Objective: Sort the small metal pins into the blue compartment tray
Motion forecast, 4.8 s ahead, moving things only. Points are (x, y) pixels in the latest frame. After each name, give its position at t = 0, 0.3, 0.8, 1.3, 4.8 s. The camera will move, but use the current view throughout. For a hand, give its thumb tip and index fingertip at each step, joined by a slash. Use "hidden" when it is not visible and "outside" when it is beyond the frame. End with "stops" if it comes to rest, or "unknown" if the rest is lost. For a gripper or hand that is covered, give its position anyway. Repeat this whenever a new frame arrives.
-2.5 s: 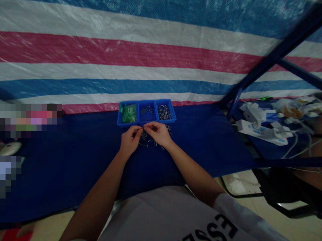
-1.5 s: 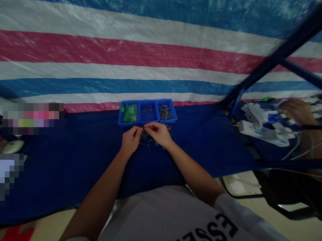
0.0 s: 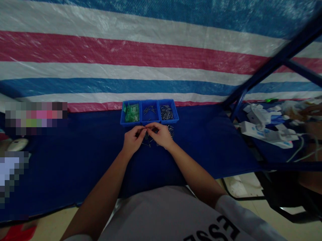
right hand: (147, 129)/(145, 128) (147, 128)/(148, 126) (145, 128)/(147, 129) (146, 127)/(148, 134) unknown

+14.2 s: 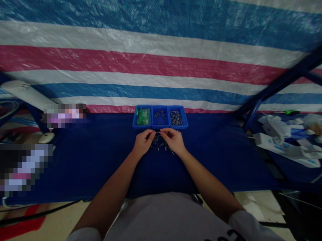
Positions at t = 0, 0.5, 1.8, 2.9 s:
right hand: (161, 133)/(160, 131) (159, 134)/(160, 133) (160, 133)/(160, 135) (167, 126)/(165, 135)

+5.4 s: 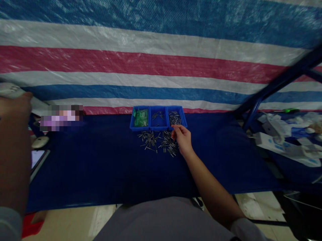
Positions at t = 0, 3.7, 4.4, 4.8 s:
right hand: (174, 125)/(171, 127) (162, 137)/(161, 136) (173, 148)/(174, 136) (165, 159)/(172, 135)

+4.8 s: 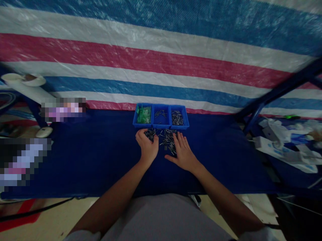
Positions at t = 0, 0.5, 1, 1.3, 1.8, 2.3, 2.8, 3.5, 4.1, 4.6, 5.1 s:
small metal pin: hidden hidden hidden hidden hidden hidden hidden (175, 143) (166, 137) (164, 133) (159, 131)
left hand: (154, 136)/(148, 131) (156, 139)/(154, 131) (154, 139)/(154, 132) (152, 140)/(152, 132) (151, 139)/(152, 132) (150, 134)/(150, 131) (155, 139)/(160, 140) (157, 139)/(162, 142) (164, 141)/(167, 139) (162, 137)/(164, 137) (156, 131)/(157, 131)
right hand: (165, 157)/(173, 133) (160, 147)/(164, 131) (158, 148)/(159, 136) (156, 144)/(154, 135) (153, 139)/(152, 137) (171, 138)/(176, 141) (181, 145)/(179, 141) (176, 144)/(175, 144) (170, 138)/(168, 138) (166, 132)/(164, 132) (162, 132)/(161, 132)

